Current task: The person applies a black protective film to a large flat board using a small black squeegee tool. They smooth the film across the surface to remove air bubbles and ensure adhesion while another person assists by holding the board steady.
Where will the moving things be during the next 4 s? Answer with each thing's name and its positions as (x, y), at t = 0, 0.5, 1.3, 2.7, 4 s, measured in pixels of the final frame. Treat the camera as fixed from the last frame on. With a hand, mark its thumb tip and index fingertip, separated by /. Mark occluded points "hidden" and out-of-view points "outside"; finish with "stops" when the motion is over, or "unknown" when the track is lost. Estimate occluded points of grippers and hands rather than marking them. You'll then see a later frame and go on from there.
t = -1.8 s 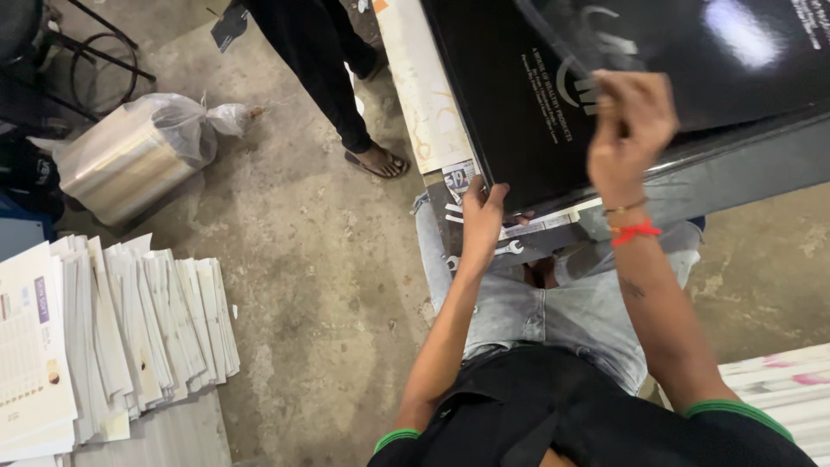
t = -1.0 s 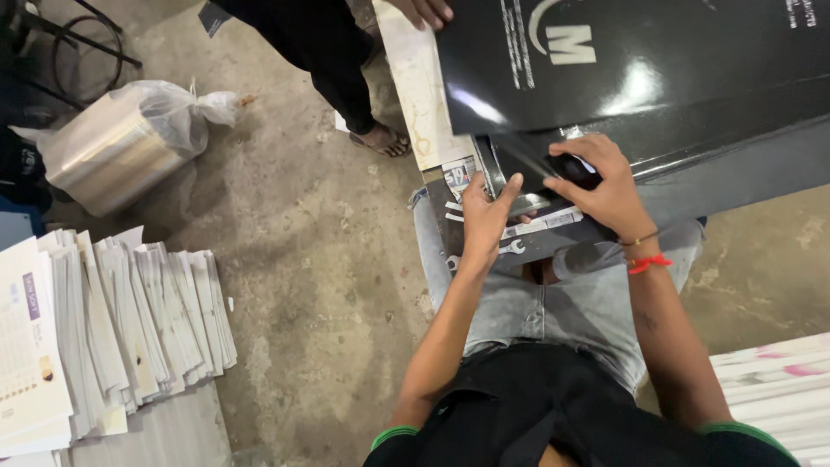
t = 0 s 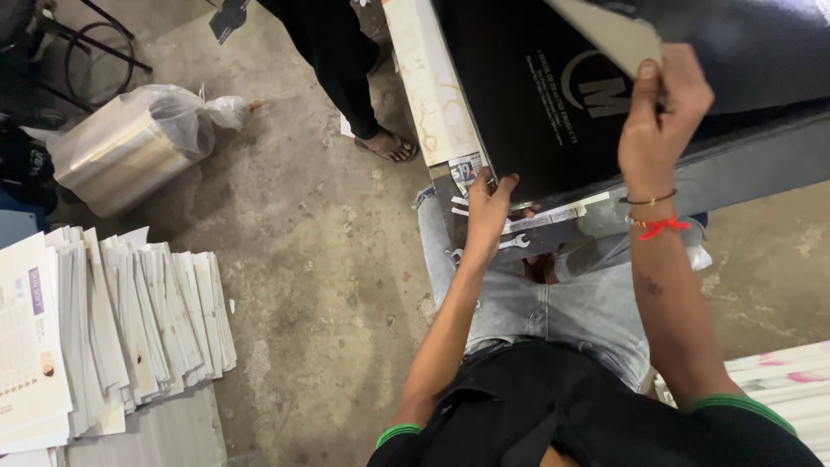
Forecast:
glossy black printed sheet: (733, 52) (667, 64) (649, 57) hidden hidden
glossy black printed sheet: hidden hidden hidden (738, 51) (659, 63)
right hand: (644, 58)/(637, 72) (518, 121)/(507, 110) (523, 153)/(522, 134) (647, 62)/(642, 70) (566, 158)/(569, 151)

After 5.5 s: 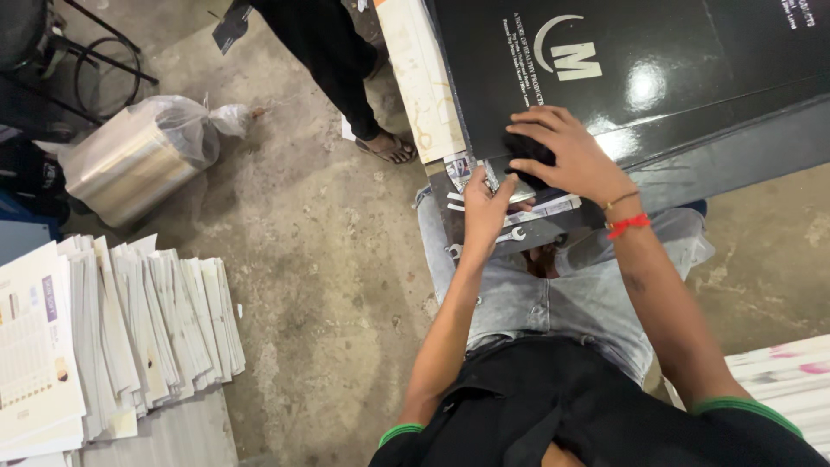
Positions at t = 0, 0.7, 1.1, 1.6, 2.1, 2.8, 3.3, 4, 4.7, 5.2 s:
glossy black printed sheet: hidden (531, 164) (532, 159) (672, 104) (692, 50) (656, 60) (656, 60) (656, 60) hidden hidden
glossy black printed sheet: hidden hidden hidden hidden hidden hidden (534, 164) (658, 129) (669, 51) (706, 44)
left hand: (514, 175)/(512, 170) (498, 157)/(508, 176) (497, 167)/(505, 180) (505, 171)/(503, 179) (509, 177)/(506, 174) (514, 179)/(508, 179) (524, 163)/(510, 177) (494, 165)/(501, 184) (505, 179)/(508, 177) (511, 184)/(510, 185)
right hand: (516, 169)/(514, 134) (547, 184)/(546, 162) (550, 177)/(547, 165) (562, 160)/(563, 152) (611, 108)/(609, 113) (527, 175)/(529, 143) (545, 177)/(547, 151) (544, 175)/(544, 164) (589, 117)/(583, 106) (637, 110)/(631, 98)

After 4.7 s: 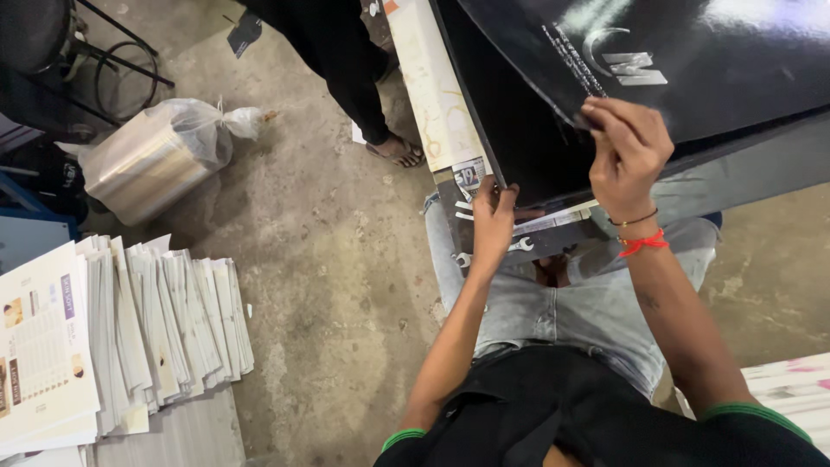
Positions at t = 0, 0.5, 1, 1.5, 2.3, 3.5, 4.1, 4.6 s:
glossy black printed sheet: (681, 62) (719, 55) (667, 69) (668, 73) hidden hidden hidden hidden
glossy black printed sheet: hidden hidden hidden (553, 171) (668, 85) (613, 59) stops
glossy black printed sheet: hidden hidden hidden hidden hidden hidden (538, 170) (675, 101)
left hand: (513, 186)/(516, 185) (519, 191)/(517, 192) (523, 186)/(521, 189) (523, 182)/(521, 188) (518, 175)/(510, 187) (529, 186)/(520, 187) (529, 176)/(516, 190) (509, 162)/(509, 188)
right hand: (598, 127)/(592, 116) (647, 121)/(642, 109) (565, 151)/(523, 134) (562, 196)/(564, 161) (596, 138)/(592, 137) (573, 172)/(555, 151) (551, 198)/(552, 163) (577, 148)/(583, 151)

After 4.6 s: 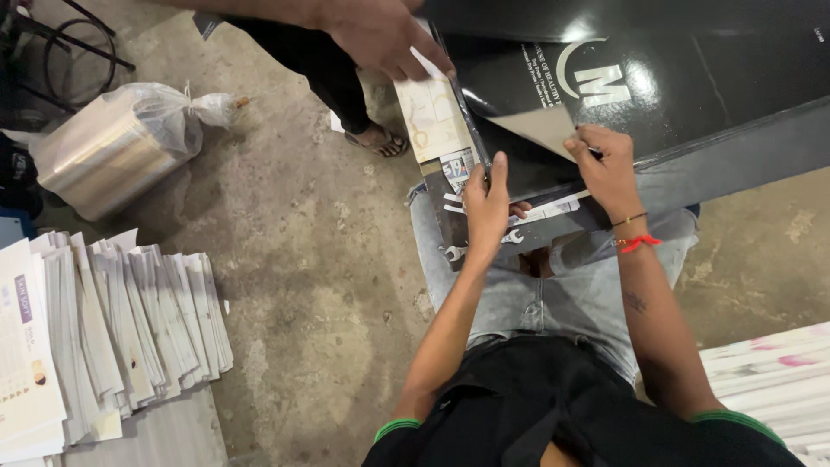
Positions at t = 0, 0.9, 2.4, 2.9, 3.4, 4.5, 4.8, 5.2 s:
glossy black printed sheet: (668, 91) (718, 49) hidden hidden hidden hidden hidden hidden
glossy black printed sheet: hidden hidden (637, 137) (660, 134) (735, 80) (642, 63) stops
glossy black printed sheet: hidden hidden hidden hidden hidden (627, 96) (665, 67) (696, 69)
left hand: (500, 155)/(500, 181) (514, 173)/(512, 178) (512, 169)/(505, 186) (505, 177)/(512, 185) (509, 184)/(507, 183) (509, 173)/(508, 172) stops
right hand: (569, 139)/(574, 142) (749, 51)/(735, 80) (543, 189)/(545, 171) (569, 171)/(572, 161) (591, 103)/(594, 110) (542, 149)/(546, 138) (544, 159)/(535, 139) (552, 139)/(548, 125)

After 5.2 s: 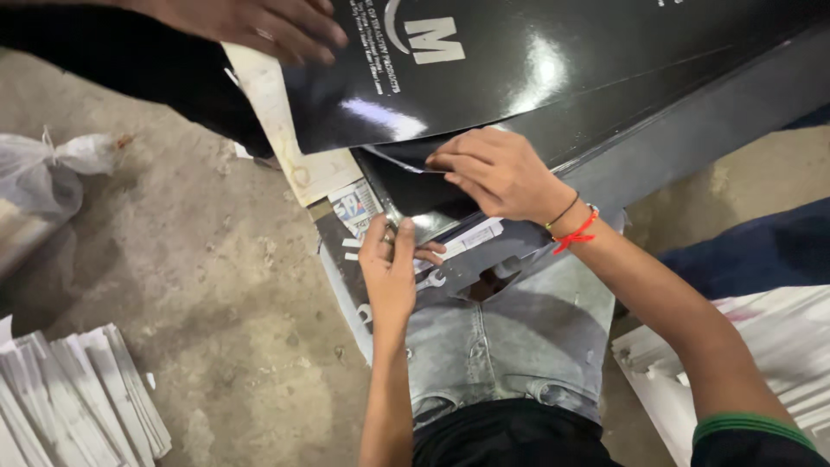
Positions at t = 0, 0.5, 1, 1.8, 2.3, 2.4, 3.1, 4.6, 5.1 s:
glossy black printed sheet: (597, 117) (577, 87) (513, 163) (519, 50) (519, 50) (519, 50) hidden hidden hidden
glossy black printed sheet: hidden hidden hidden (429, 203) (434, 161) (434, 149) outside outside outside
glossy black printed sheet: hidden hidden hidden hidden hidden hidden hidden (422, 177) (574, 100)
left hand: (407, 220)/(413, 226) (406, 219)/(409, 224) (413, 223)/(416, 222) (417, 216)/(419, 222) (387, 206)/(412, 219) (386, 207)/(410, 221) (398, 214)/(409, 217) (394, 211)/(414, 227) (408, 217)/(408, 237)
right hand: (447, 179)/(437, 163) (533, 81)/(529, 84) (420, 193)/(395, 172) (443, 224)/(419, 173) (445, 187)/(449, 161) (448, 170)/(456, 151) (467, 132)/(484, 134) (453, 206)/(444, 186) (457, 200)/(445, 181)

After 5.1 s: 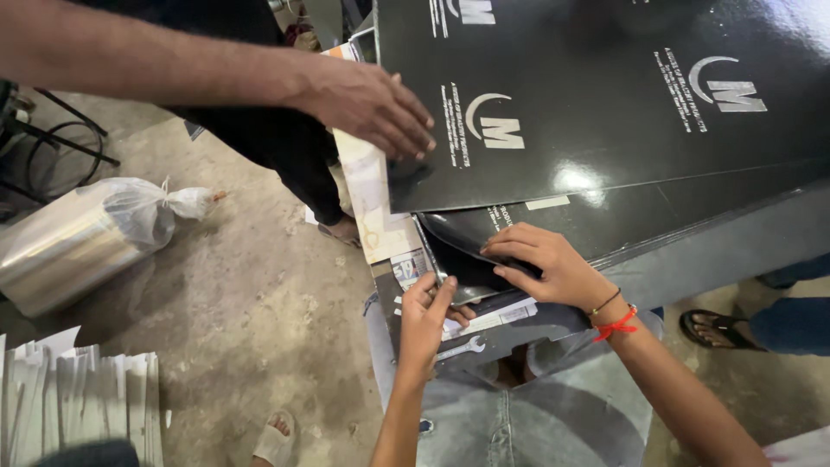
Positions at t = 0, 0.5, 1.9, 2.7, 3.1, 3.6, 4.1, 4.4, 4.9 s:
glossy black printed sheet: (610, 214) (599, 131) (589, 143) hidden hidden hidden hidden hidden hidden
glossy black printed sheet: hidden hidden (467, 252) (578, 167) (633, 160) (549, 163) stops
glossy black printed sheet: hidden hidden hidden hidden hidden hidden (471, 270) (476, 270) (581, 232)
right hand: (500, 272)/(493, 254) (550, 208)/(554, 208) (491, 267)/(489, 253) (492, 262)/(490, 249) (557, 191)/(550, 177) (463, 286)/(448, 249) (478, 299)/(466, 256) (479, 294)/(467, 256) (478, 280)/(483, 262)

